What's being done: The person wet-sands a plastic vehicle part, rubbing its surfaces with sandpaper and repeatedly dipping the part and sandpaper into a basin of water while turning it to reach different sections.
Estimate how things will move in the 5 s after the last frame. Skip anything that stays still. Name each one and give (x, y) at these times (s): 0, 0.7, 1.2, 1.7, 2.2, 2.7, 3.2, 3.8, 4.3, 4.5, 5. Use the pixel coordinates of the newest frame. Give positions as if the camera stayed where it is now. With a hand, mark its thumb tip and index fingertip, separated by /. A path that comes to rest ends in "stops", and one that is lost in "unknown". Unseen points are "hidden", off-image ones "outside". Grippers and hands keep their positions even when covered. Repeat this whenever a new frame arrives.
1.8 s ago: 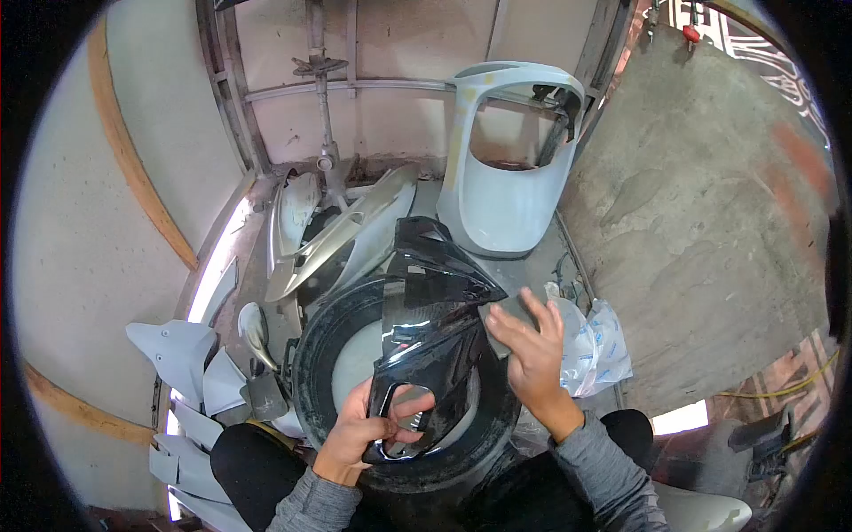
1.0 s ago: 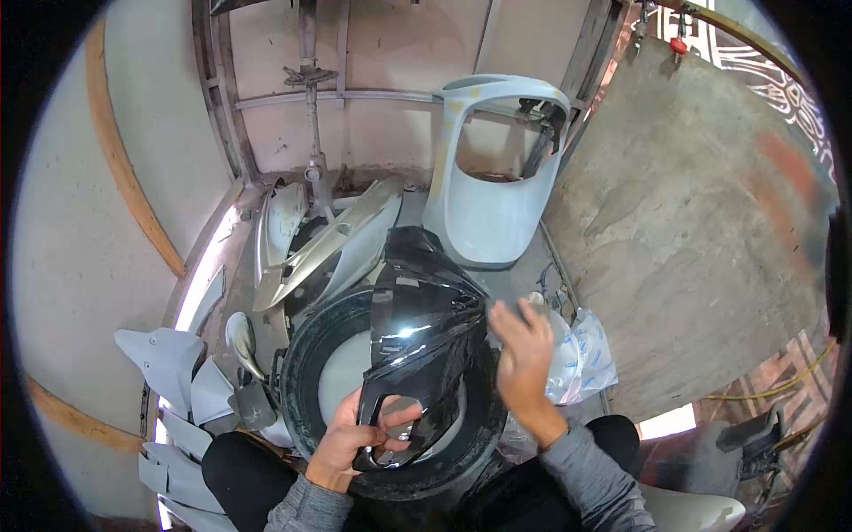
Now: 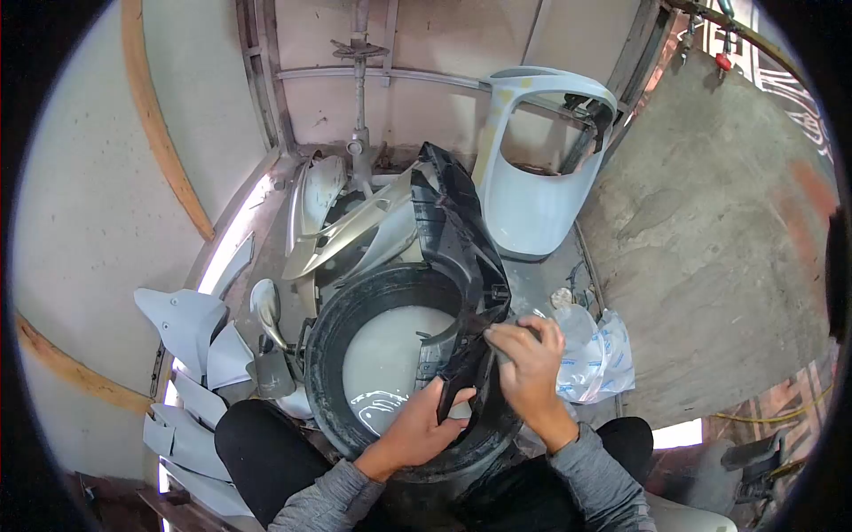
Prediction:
glossy black plastic fairing: (473, 279) (462, 282) (474, 273) (482, 277) (484, 271) (485, 271) (469, 281) (456, 279) (467, 285) (464, 311) (455, 308)
grey sandpaper sheet: (509, 339) (493, 345) (514, 332) (527, 322) (556, 292) (555, 292) (529, 324) (479, 356) stops
left hand: (459, 420)/(463, 386) (460, 413)/(456, 377) (459, 421)/(463, 386) (454, 422)/(463, 380) (445, 428)/(457, 385) (441, 432)/(456, 387) (448, 419)/(453, 384) (455, 412)/(453, 376) (449, 415)/(453, 369) (450, 427)/(458, 362) (454, 427)/(454, 354)
right hand: (506, 355)/(490, 338) (486, 371)/(470, 351) (505, 370)/(482, 344) (520, 355)/(499, 333) (550, 324)/(528, 303) (551, 328)/(530, 304) (524, 346)/(504, 320) (469, 386)/(446, 366) (475, 389)/(445, 363) (477, 385)/(455, 356) (483, 378)/(466, 347)

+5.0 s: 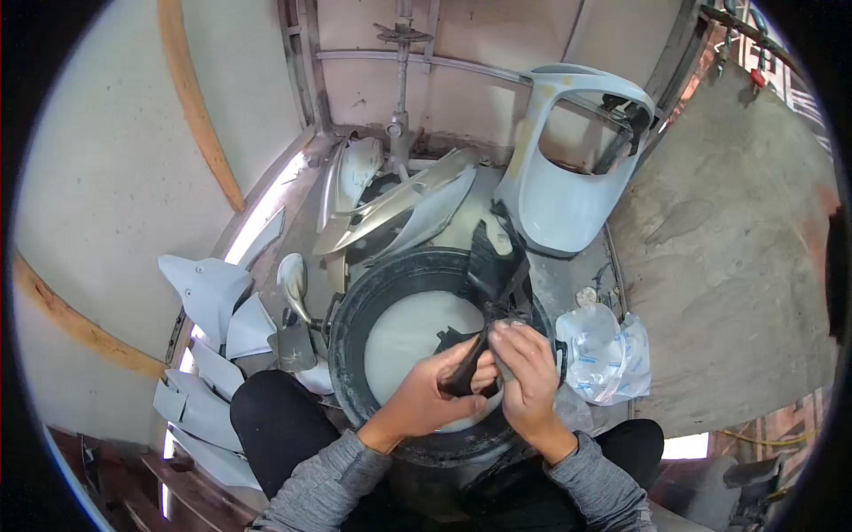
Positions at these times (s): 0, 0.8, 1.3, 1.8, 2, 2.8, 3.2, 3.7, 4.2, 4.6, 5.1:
glossy black plastic fairing: (494, 290) (504, 296) (507, 293) (513, 294) (513, 294) (505, 300) (510, 298) (462, 335) (439, 386) (417, 377) (415, 374)
grey sandpaper sheet: (513, 336) (521, 323) (523, 319) (526, 317) (501, 335) (520, 328) (499, 337) (476, 364) (475, 361) (499, 332) (512, 329)
left hand: (483, 409)/(489, 336) (485, 388)/(489, 338) (483, 389)/(488, 335) (485, 394)/(492, 340) (479, 393)/(486, 340) (481, 394)/(490, 343) (475, 394)/(484, 345) (466, 421)/(475, 381) (457, 408)/(465, 380) (482, 378)/(484, 354) (485, 373)/(496, 357)
right hand: (514, 362)/(501, 329) (510, 357)/(490, 327) (506, 353)/(493, 326) (514, 344)/(500, 321) (496, 360)/(480, 337) (513, 355)/(495, 325) (496, 380)/(463, 354) (476, 405)/(438, 381) (467, 391)/(445, 362) (489, 366)/(474, 333) (516, 352)/(494, 320)

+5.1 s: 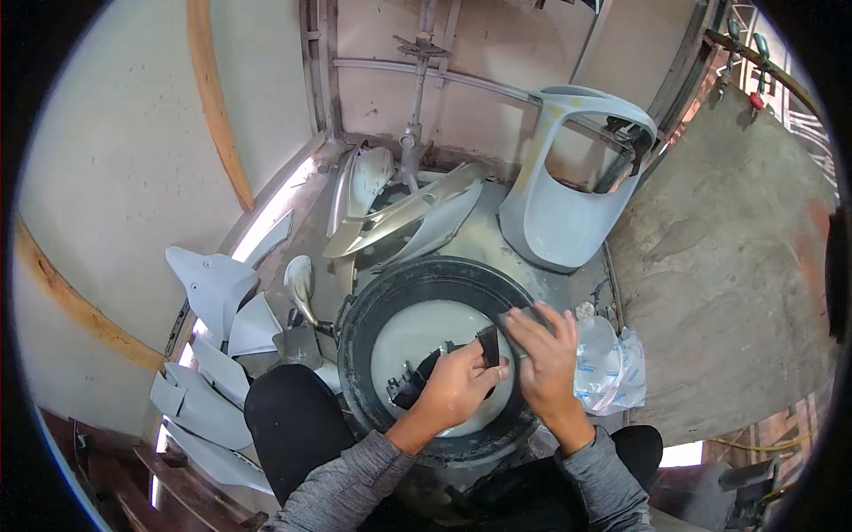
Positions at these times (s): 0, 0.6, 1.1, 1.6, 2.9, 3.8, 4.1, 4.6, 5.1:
glossy black plastic fairing: (433, 370) (454, 360) (453, 335) (460, 337) (491, 369) (489, 374) (492, 376) (492, 375) (529, 342)
grey sandpaper sheet: (524, 329) (539, 328) (552, 328) (583, 331) (597, 319) (574, 322) (564, 325) (564, 324) (606, 313)
left hand: (500, 369)/(509, 355) (392, 290)/(414, 301) (323, 260)/(335, 284) (314, 269)/(339, 278) (501, 372)/(491, 358) (510, 361)/(493, 351) (507, 359)/(489, 351) (507, 358)/(487, 350) (511, 346)/(493, 343)
right hand: (527, 351)/(508, 320) (539, 334)/(528, 314) (557, 317)/(553, 310) (574, 318)/(577, 303) (594, 330)/(596, 305) (567, 343)/(563, 312) (551, 351)/(543, 324) (548, 349)/(543, 324) (605, 320)/(599, 297)

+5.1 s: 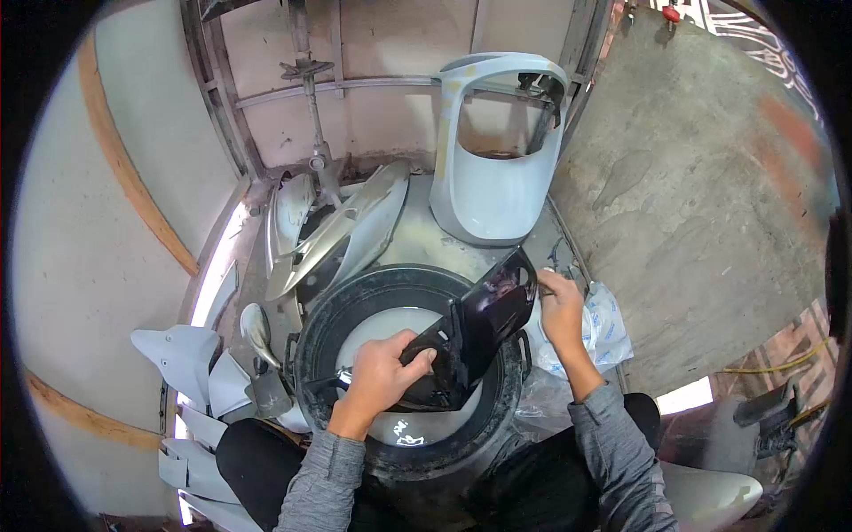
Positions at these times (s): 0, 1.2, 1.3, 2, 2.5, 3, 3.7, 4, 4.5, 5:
glossy black plastic fairing: (455, 343) (450, 385) (435, 357) (377, 342) (372, 336) (366, 333) (371, 332) (379, 337) stops
grey sandpaper sheet: (546, 285) (478, 322) (483, 322) (460, 376) (443, 383) (440, 361) (435, 364) (458, 365) (438, 347) (415, 355)
left hand: (434, 353)/(418, 353) (439, 344)/(433, 356) (410, 324)/(410, 341) (305, 324)/(317, 316) (422, 350)/(389, 339) (425, 354)/(410, 345) (408, 351)/(400, 356) (416, 371)/(412, 356) stops
right hand: (547, 292)/(533, 269) (481, 346)/(465, 316) (488, 344)/(470, 316) (458, 364)/(453, 363) (439, 371)/(432, 362) (434, 354)/(428, 350) (431, 354)/(427, 350) (457, 354)/(460, 350) (443, 344)/(443, 335) (430, 365)/(429, 358)

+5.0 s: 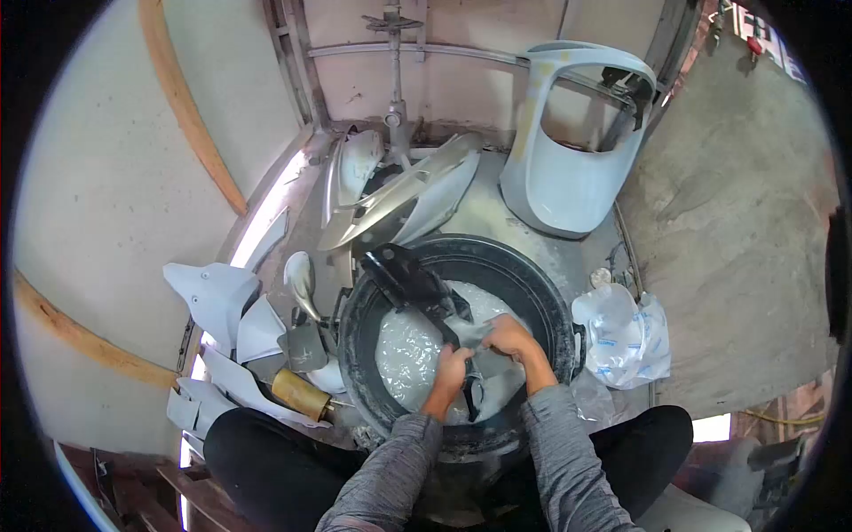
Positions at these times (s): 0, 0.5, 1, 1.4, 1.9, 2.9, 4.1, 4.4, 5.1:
glossy black plastic fairing: (434, 306) (435, 312) (442, 326) (429, 321) (449, 273) (411, 336) (485, 312) (479, 319) (500, 328)
grey sandpaper sheet: (471, 331) (496, 341) (504, 330) (502, 345) (511, 341) (496, 344) (573, 264) (546, 302) (546, 299)
left hand: (470, 355)/(466, 338) (456, 363)/(460, 339) (404, 331)/(428, 351) (396, 334)/(395, 330) (411, 257)/(405, 242) (411, 300)/(414, 294) (460, 286)/(472, 271) (456, 294)/(469, 280) (502, 354)/(490, 284)
right hand: (485, 344)/(483, 337) (497, 330)/(493, 325) (508, 318)/(506, 313) (502, 339)/(500, 334) (513, 333)/(511, 327) (504, 334)/(505, 325) (560, 295)/(550, 253) (538, 335)/(527, 294) (542, 330)/(539, 293)

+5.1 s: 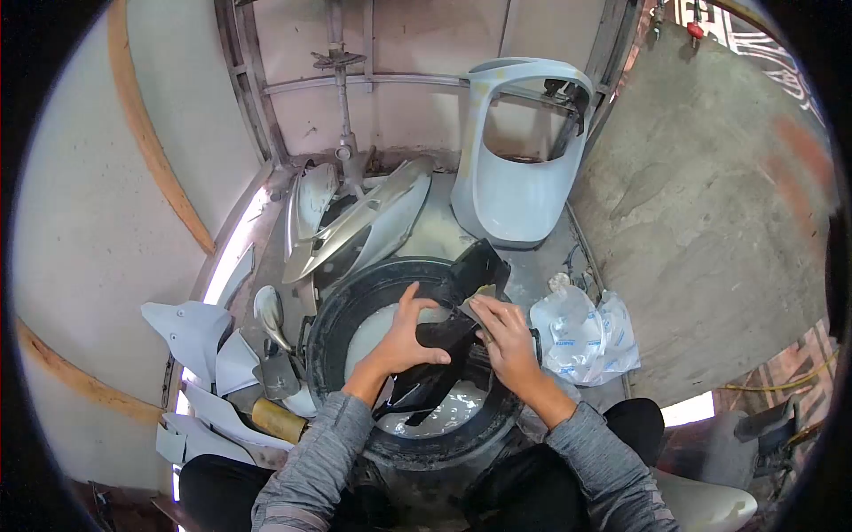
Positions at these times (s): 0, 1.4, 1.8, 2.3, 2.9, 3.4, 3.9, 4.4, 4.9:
glossy black plastic fairing: (446, 339) (455, 288) (458, 304) (465, 311) (447, 346) (435, 353) (432, 364) (430, 373) (434, 361)
grey sandpaper sheet: (482, 307) (497, 295) (521, 276) (524, 263) (490, 283) (479, 308) (466, 310) (452, 331) (492, 285)
left hand: (449, 363)/(434, 300) (466, 348)/(440, 318) (451, 342)/(428, 313) (456, 349)/(441, 314) (448, 278)/(457, 307) (438, 281)/(445, 311) (442, 295)/(446, 317) stops
right hand: (484, 337)/(474, 302) (505, 321)/(493, 285) (527, 297)/(513, 260) (515, 295)/(500, 259) (495, 311)/(471, 281) (470, 344)/(450, 314) (464, 353)/(434, 326) (447, 379)/(416, 359) (487, 327)/(459, 305)

